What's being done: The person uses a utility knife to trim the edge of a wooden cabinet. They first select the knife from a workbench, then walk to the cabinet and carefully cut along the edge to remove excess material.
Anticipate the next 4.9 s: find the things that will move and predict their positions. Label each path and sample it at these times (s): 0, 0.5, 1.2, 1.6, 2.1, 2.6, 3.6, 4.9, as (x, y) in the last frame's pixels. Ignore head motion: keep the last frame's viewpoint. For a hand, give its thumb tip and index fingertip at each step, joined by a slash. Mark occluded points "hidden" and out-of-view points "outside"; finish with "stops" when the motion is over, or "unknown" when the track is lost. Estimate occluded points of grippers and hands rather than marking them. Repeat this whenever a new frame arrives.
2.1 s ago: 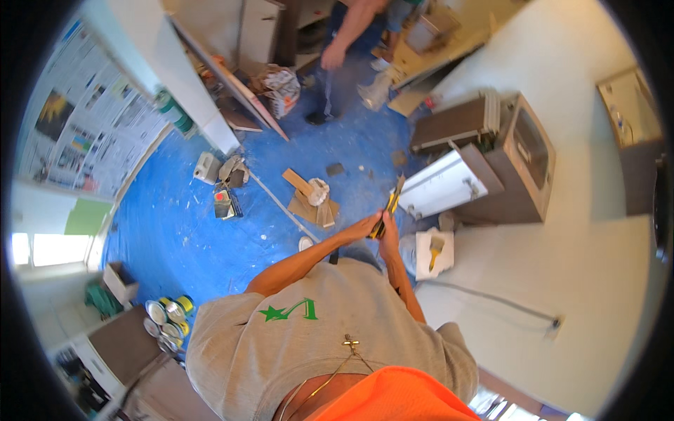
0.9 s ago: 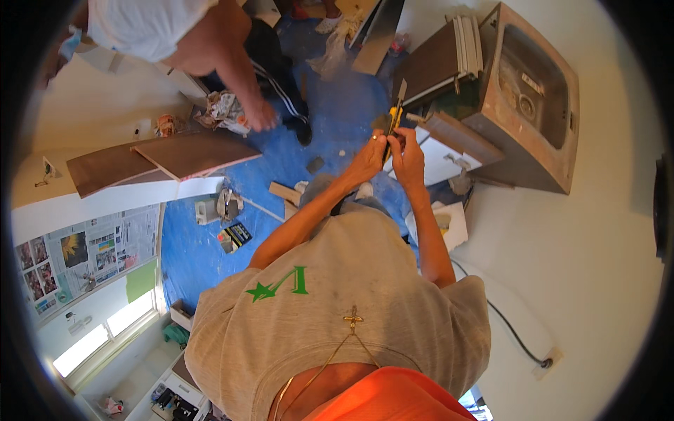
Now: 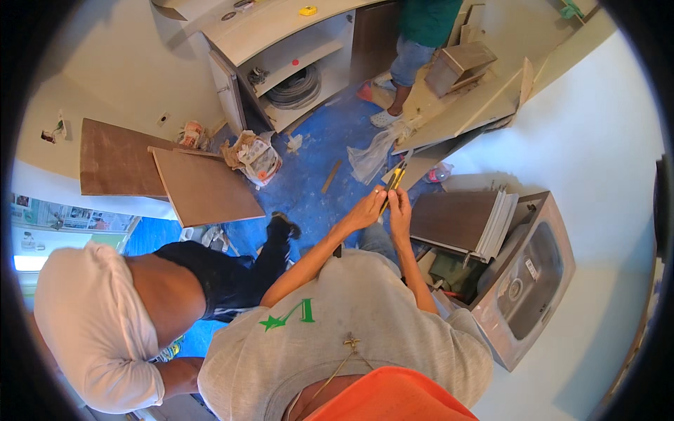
yellow and black utility knife: (394, 183) (464, 164) (466, 137) (457, 88) (462, 57) outside outside outside
left hand: (381, 197)/(383, 198) (432, 163)/(433, 169) (437, 137)/(436, 143) (434, 109)/(433, 114) (420, 61)/(419, 67) (431, 1)/(431, 3) outside outside
right hand: (392, 192)/(393, 187) (463, 167)/(460, 166) (467, 138)/(462, 140) (456, 88)/(454, 91) (461, 56)/(461, 60) outside outside outside

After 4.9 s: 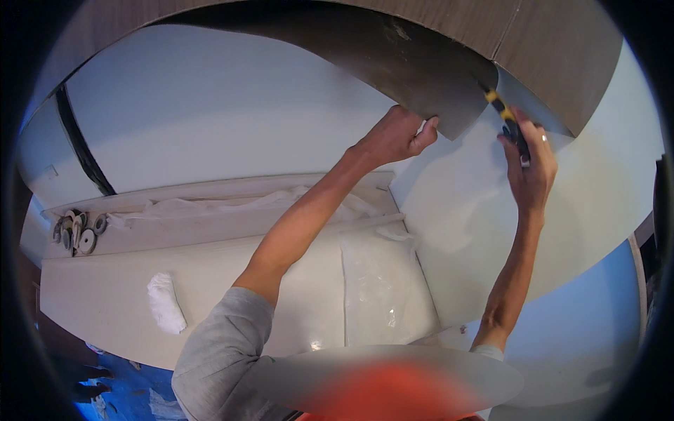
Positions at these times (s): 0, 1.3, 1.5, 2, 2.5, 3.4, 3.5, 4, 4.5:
yellow and black utility knife: (505, 119) (486, 82) (499, 92) (496, 89) (474, 107) (506, 89) (503, 89) (506, 104) (482, 94)
dark brown laminate sheet: (384, 58) (378, 49) (383, 52) (383, 57) (426, 74) (397, 66) (395, 66) (399, 64) (405, 58)
left hand: (430, 126)/(423, 127) (423, 123)/(420, 121) (430, 120)/(425, 119) (423, 120)/(407, 126) (452, 110)/(448, 110) (432, 104)/(423, 104) (432, 105)/(424, 105) (435, 108)/(426, 106) (440, 108)/(442, 101)
right hand: (497, 127)/(509, 100) (485, 100)/(493, 72) (496, 110)/(504, 85) (496, 109)/(505, 88) (470, 127)/(477, 114) (508, 75)/(503, 83) (503, 69)/(498, 79) (510, 79)/(501, 91) (482, 63)/(472, 81)

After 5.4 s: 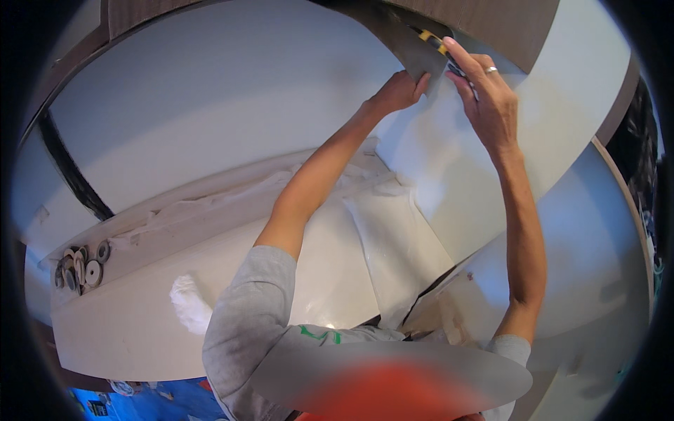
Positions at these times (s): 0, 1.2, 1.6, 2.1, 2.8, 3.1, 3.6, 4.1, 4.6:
yellow and black utility knife: (444, 54) (417, 26) (447, 38) (445, 41) (456, 57) (436, 36) (443, 52) (388, 17) (410, 1)
dark brown laminate sheet: (393, 29) (369, 30) (371, 26) (363, 33) (362, 31) (341, 36) (364, 24) (379, 9) outside
left hand: (427, 78)/(424, 76) (418, 81)/(413, 82) (423, 79)/(419, 80) (419, 81)/(414, 86) (420, 81)/(413, 83) (412, 81)/(407, 80) (427, 81)/(424, 84) (427, 81)/(422, 81) (441, 79)/(437, 75)
right hand: (456, 76)/(450, 44) (443, 55)/(427, 26) (460, 60)/(452, 34) (452, 60)/(449, 34) (463, 74)/(461, 52) (448, 55)/(444, 31) (452, 66)/(447, 40) (409, 43)/(396, 10) (410, 31)/outside

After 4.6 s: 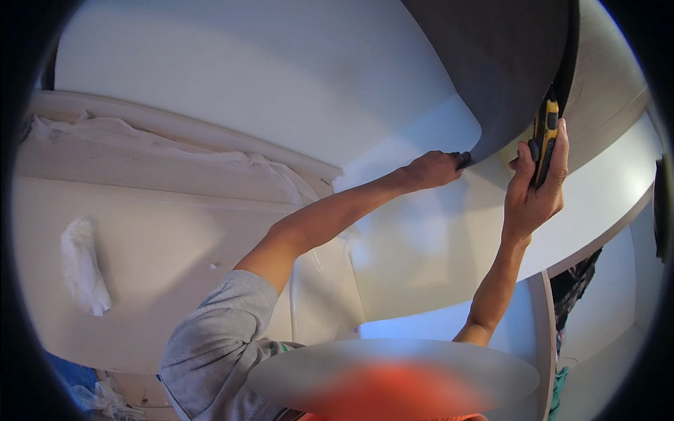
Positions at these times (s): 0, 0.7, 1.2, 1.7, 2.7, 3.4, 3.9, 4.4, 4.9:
yellow and black utility knife: (546, 135) (509, 142) (502, 146) (502, 191) (481, 163) (484, 157) (484, 179) (484, 151) (495, 159)
dark brown laminate sheet: (495, 58) (452, 85) (453, 99) (457, 109) (437, 106) (432, 104) (426, 96) (428, 92) (429, 89)
left hand: (462, 168)/(458, 161) (455, 167)/(448, 163) (451, 164)/(440, 163) (455, 165)/(440, 169) (442, 148)/(432, 146) (441, 153)/(432, 149) (434, 147)/(427, 143) (436, 150)/(431, 146) (428, 148)/(431, 141)
right hand: (521, 147)/(554, 131) (501, 160)/(519, 142) (496, 163)/(513, 144) (493, 204)/(511, 188) (490, 161)/(482, 156) (491, 144)/(487, 145) (494, 172)/(486, 168) (492, 142)/(487, 141) (504, 147)/(497, 146)

